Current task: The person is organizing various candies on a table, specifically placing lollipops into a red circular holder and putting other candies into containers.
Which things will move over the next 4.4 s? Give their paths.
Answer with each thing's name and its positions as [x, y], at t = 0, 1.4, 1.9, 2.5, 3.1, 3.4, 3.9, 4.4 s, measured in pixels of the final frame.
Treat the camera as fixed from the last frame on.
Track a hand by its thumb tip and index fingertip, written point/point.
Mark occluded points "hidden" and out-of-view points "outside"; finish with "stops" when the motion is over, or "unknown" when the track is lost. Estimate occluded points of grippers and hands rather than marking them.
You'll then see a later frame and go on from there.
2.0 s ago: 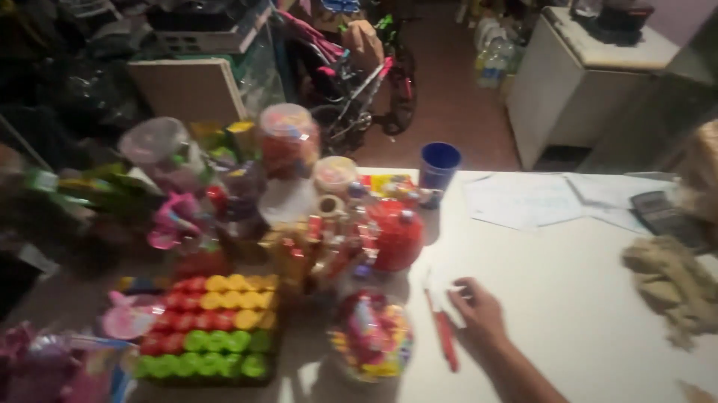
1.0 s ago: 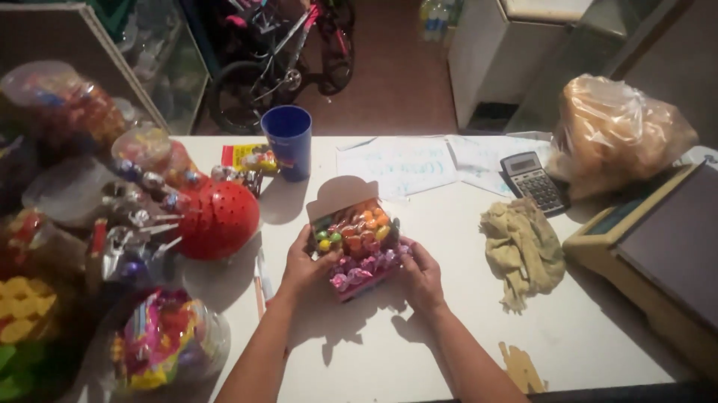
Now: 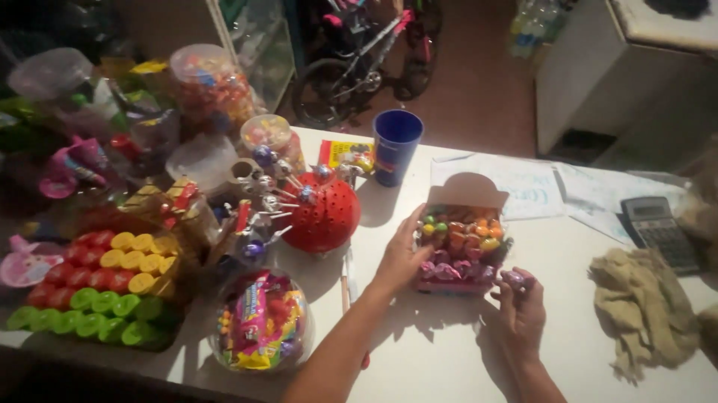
purple-pink wrapped lollipop: [514, 280] [350, 186] [348, 192] [339, 198] stops
left hand: [432, 247]/[424, 203] [399, 274]/[393, 275] [398, 272]/[391, 275] [397, 271]/[394, 265] [434, 280]/[431, 262] [432, 271]/[433, 267] [423, 275]/[426, 277] [426, 287]/[434, 280]
right hand: [504, 284]/[510, 272] [345, 203]/[347, 179] [343, 206]/[348, 181] [365, 225]/[367, 198] [467, 294]/[474, 290] [438, 312]/[438, 301] [452, 298]/[444, 285] [456, 292]/[446, 284]

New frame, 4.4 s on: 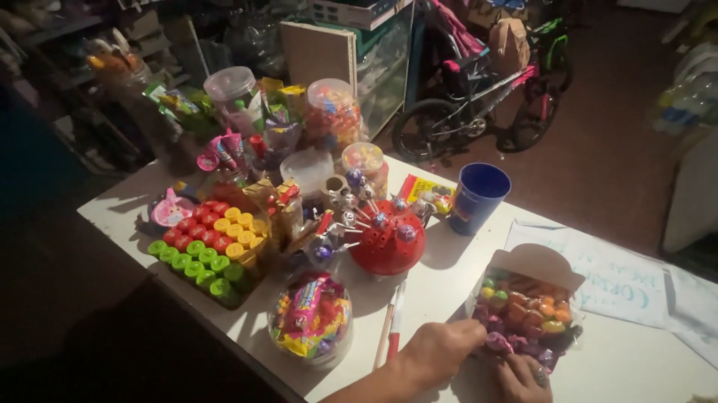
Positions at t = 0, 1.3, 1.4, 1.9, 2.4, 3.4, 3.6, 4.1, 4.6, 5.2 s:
pink wrapped lollipop: hidden [369, 257] [366, 248] [361, 237] [364, 226] hidden hidden hidden hidden [368, 215]
left hand: [468, 345]/[477, 341] [369, 264]/[370, 247] [362, 258]/[364, 239] [358, 249]/[363, 235] [359, 233]/[365, 220] [365, 194]/[368, 200] [365, 194]/[371, 197] [369, 196]/[372, 195] [365, 212]/[371, 203] [397, 249]/[397, 235]
right hand: [500, 365]/[492, 353] [461, 338]/[457, 329] [462, 339]/[457, 329] [464, 340]/[457, 330] [461, 339]/[457, 327] [460, 337]/[456, 328] [459, 341]/[454, 327] [464, 343]/[454, 328] [455, 346]/[456, 329] [442, 348]/[452, 327]

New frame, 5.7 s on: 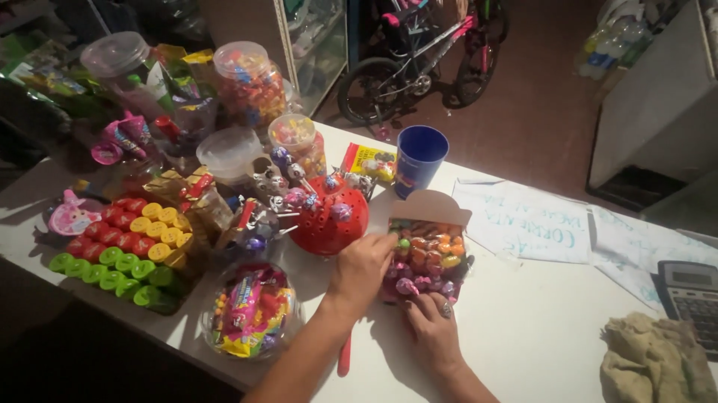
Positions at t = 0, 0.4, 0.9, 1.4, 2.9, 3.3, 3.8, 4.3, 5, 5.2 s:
yellow-topped candy ball stick: [399, 255] [396, 246] [401, 234] hidden [313, 139] [312, 143] [310, 138] [304, 142] [319, 141] [318, 142]
left hand: [390, 253]/[396, 238] [396, 256]/[390, 244] [404, 243]/[401, 227] [406, 238]/[409, 216] [313, 122]/[315, 119] [316, 130]/[314, 120] [312, 134]/[310, 117] [304, 122]/[301, 122] [318, 122]/[317, 121] [319, 122]/[317, 121]

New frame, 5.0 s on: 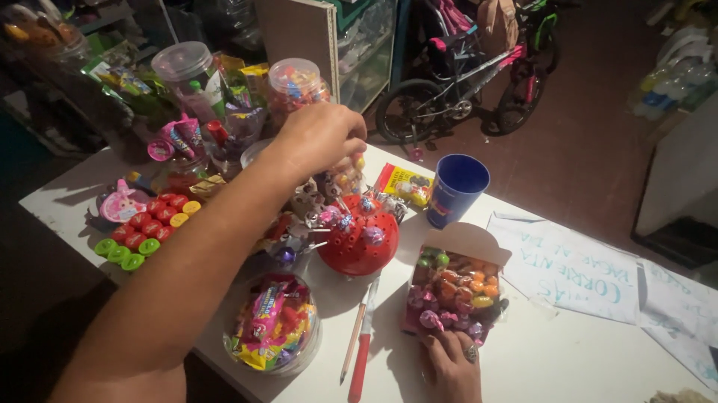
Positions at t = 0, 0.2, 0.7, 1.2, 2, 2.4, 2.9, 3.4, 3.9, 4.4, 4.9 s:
left hand: [361, 144]/[360, 143] [362, 145]/[360, 142] [356, 143]/[359, 141] [358, 143]/[358, 141] [354, 157]/[355, 150] [352, 147]/[354, 146] [361, 153]/[370, 141] [378, 149]/[379, 144] [373, 131]/[371, 145] [379, 119]/[371, 108] [435, 270]/[439, 259]

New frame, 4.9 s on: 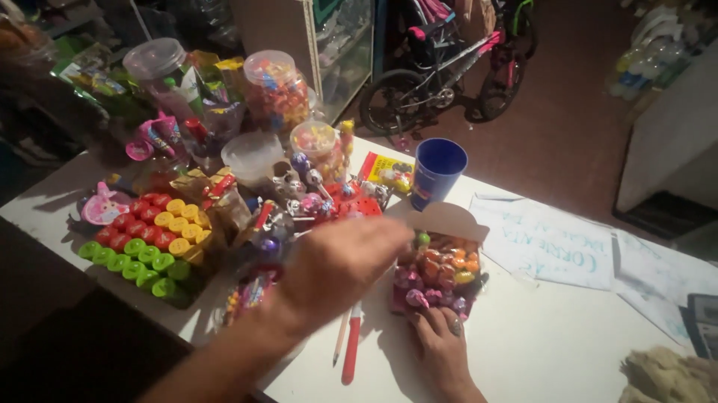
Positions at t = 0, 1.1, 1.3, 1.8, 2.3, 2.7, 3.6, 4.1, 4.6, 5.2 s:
green-topped candy ball stick: [422, 240] hidden hidden [394, 112] [363, 139] [362, 149] [362, 151] [366, 150] [373, 147] [380, 151]
left hand: [411, 243]/[414, 233] [435, 252]/[426, 247] [443, 239]/[437, 233] [396, 112]/[402, 83] [370, 136]/[375, 114] [368, 147]/[373, 129] [370, 148]/[372, 131] [378, 146]/[377, 132] [388, 144]/[380, 126] [406, 148]/[397, 122]
right hand: [406, 329]/[409, 307] [394, 345]/[408, 323] [397, 348]/[408, 321] [396, 344]/[412, 312] [419, 322]/[416, 314] stops

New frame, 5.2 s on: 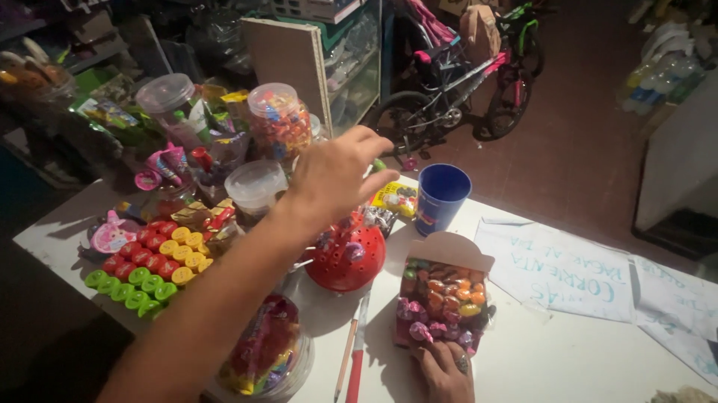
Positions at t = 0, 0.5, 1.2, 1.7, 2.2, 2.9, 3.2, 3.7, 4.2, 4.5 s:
orange-red candy ball stick: hidden hidden hidden hidden [399, 171] [337, 179] [330, 178] [324, 177] [320, 175] [313, 171]
left hand: [400, 176]/[391, 150] [431, 289]/[432, 291] [432, 293]/[430, 292] [439, 298]/[430, 297] [391, 174]/[398, 161] [336, 169]/[339, 158] [331, 179]/[331, 169] [324, 175]/[324, 165] [314, 167]/[318, 165] [304, 153]/[311, 157]
right hand: [420, 356]/[417, 343] [401, 367]/[408, 347] [421, 365]/[412, 351] [401, 377]/[409, 348] [412, 368]/[416, 346] [408, 368]/[406, 345] [415, 373]/[412, 349] [425, 360]/[413, 345] stops

